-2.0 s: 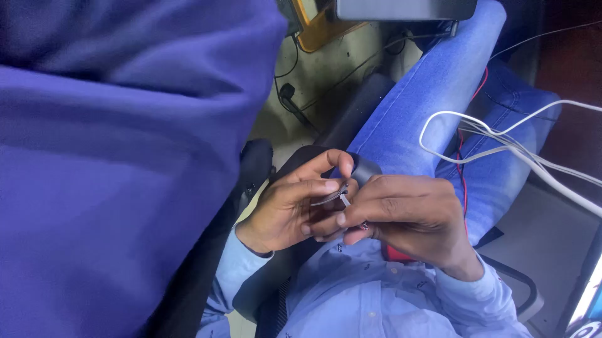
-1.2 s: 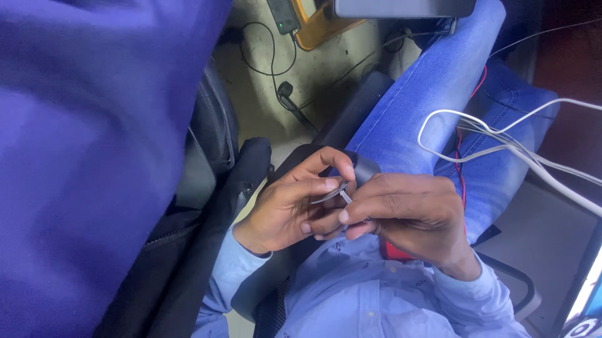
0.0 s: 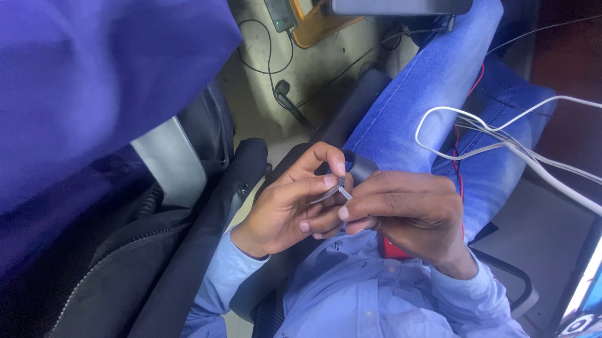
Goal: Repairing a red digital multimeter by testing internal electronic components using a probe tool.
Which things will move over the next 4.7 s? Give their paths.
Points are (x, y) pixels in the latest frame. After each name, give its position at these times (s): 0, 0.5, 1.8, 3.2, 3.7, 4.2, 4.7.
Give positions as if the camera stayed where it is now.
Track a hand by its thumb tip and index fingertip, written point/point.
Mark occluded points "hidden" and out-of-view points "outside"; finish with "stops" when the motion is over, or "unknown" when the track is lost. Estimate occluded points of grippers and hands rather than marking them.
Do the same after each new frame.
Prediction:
small black plastic cover: (325, 194) (326, 192) (329, 192) (332, 199) (336, 202) (334, 206) (330, 207)
small tube with thin nozzle: (347, 195) (349, 192) (352, 191) (363, 195) (366, 198) (364, 205) (362, 206)
left hand: (328, 178)/(336, 171) (327, 176)/(337, 170) (329, 175)/(339, 168) (329, 173)/(342, 174) (332, 176)/(342, 179) (330, 179)/(344, 185) (326, 182)/(341, 186)
right hand: (349, 223)/(346, 206) (355, 214)/(350, 203) (366, 211)/(352, 202) (366, 223)/(361, 205) (377, 230)/(367, 209) (378, 232)/(361, 215) (376, 236)/(360, 214)

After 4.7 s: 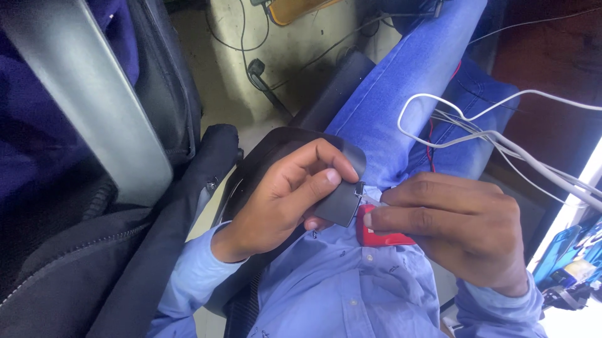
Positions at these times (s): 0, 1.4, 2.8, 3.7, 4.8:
small black plastic cover: (339, 203) (341, 203) (347, 203) (350, 209) (352, 209)
small tube with thin nozzle: (374, 202) (377, 201) (382, 202) (385, 213) (387, 210)
left hand: (335, 176)/(349, 180) (337, 178)/(351, 178) (344, 180)/(355, 179) (346, 182)/(361, 187) (348, 184)/(363, 189)
right hand: (386, 233)/(375, 211) (404, 234)/(378, 211) (410, 231)/(385, 212) (414, 229)/(398, 225) (410, 231)/(400, 225)

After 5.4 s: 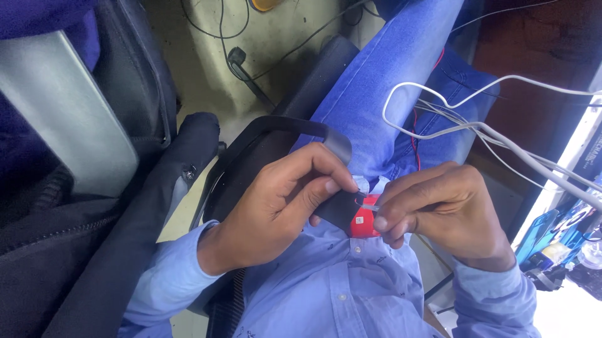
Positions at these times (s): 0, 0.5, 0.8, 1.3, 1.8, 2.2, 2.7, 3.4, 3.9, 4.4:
small black plastic cover: (339, 209) (338, 208) (339, 209) (331, 209) (325, 204) (327, 203) (328, 202) (315, 205) (318, 204) (338, 190)
small tube with thin nozzle: (373, 207) (373, 208) (373, 209) (378, 220) (390, 218) (384, 218) (394, 210) outside hidden hidden
left hand: (335, 183)/(349, 186) (335, 183)/(348, 187) (336, 183)/(349, 187) (328, 180)/(337, 171) (325, 175)/(330, 170) (326, 173)/(331, 171) (325, 170)/(335, 175) (314, 177)/(319, 183) (316, 175)/(324, 158) (329, 184)/(325, 148)
right hand: (395, 230)/(385, 220) (394, 229)/(384, 221) (398, 229)/(388, 224) (402, 240)/(387, 237) (387, 243)/(381, 198) (381, 242)/(370, 195) (386, 232)/(374, 190) outside outside outside

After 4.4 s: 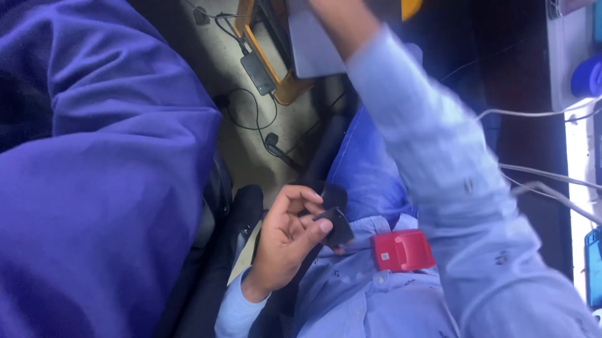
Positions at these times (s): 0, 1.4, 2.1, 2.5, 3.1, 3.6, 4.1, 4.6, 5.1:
small black plastic cover: (335, 228) (366, 241) (365, 238) (361, 234) (362, 235) (360, 228) (360, 222) (409, 220) (387, 239)
red digital multimeter: (403, 251) (403, 251) (403, 251) (403, 251) (403, 251) (403, 251) (403, 251) (387, 253) (399, 240)
left hand: (326, 224)/(319, 198) (355, 240)/(354, 223) (357, 239)/(357, 224) (351, 235)/(351, 218) (351, 232)/(353, 214) (349, 227)/(337, 205) (362, 246)/(346, 194) (356, 264)/(367, 212) (360, 236)/(384, 194)
right hand: outside (380, 232)/(367, 228) (375, 224)/(365, 220) (380, 220)/(369, 214) (383, 229)/(371, 218) (381, 223)/(370, 208) (376, 225)/(370, 219) (424, 224)/(418, 221) (394, 241)/(397, 236)

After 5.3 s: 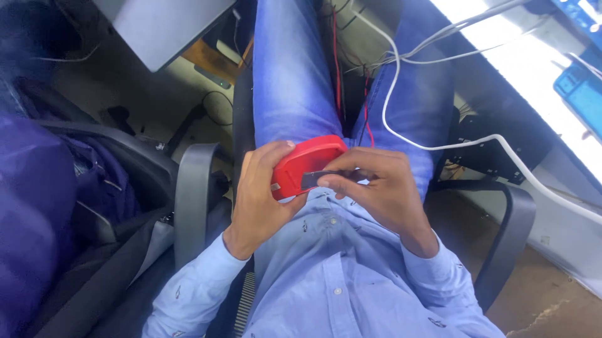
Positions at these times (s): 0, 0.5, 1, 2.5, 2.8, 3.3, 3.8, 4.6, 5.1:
small black plastic cover: (318, 179) (314, 172) (304, 171) (298, 167) (296, 165) (295, 162) (297, 162) (293, 157) (296, 154)
red digital multimeter: (307, 165) (293, 149) (285, 151) stops
left hand: (307, 189)/(291, 144) (296, 181)/(280, 139) (295, 182)/(277, 137) (302, 175)/(265, 130) (301, 170)/(262, 128) (299, 171)/(263, 126) (300, 172)/(263, 126) (307, 170)/(262, 123) (310, 173)/(266, 122)
right hand: (322, 183)/(325, 173) (322, 176)/(322, 153) (312, 175)/(309, 157) (308, 168)/(304, 154) (307, 165)/(305, 154) (308, 167)/(303, 155) (307, 163)/(297, 144) (301, 155)/(294, 136) (304, 148)/(299, 130)

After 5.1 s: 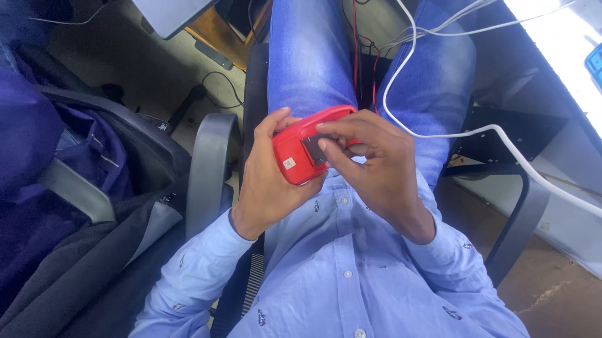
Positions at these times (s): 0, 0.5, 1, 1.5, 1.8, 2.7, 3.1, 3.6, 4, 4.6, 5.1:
red digital multimeter: (310, 143) (313, 142) (316, 140) (320, 138) (319, 137) (317, 138) (317, 139) (317, 138) (315, 133) stops
left hand: (325, 171)/(284, 110) (327, 169)/(286, 111) (329, 165)/(288, 113) (328, 164)/(291, 112) (324, 162)/(289, 110) (323, 161)/(288, 108) (323, 163)/(284, 105) (323, 162)/(285, 106) (320, 159)/(285, 107) (315, 159)/(289, 104) (312, 158)/(284, 108)
right hand: (325, 143)/(322, 123) (328, 140)/(326, 123) (328, 141)/(327, 126) (331, 147)/(332, 131) (326, 160)/(330, 125) (321, 160)/(327, 131) (322, 158)/(329, 129) (322, 159)/(329, 129) (320, 158)/(330, 135) (319, 156)/(330, 138) (317, 154)/(326, 135)

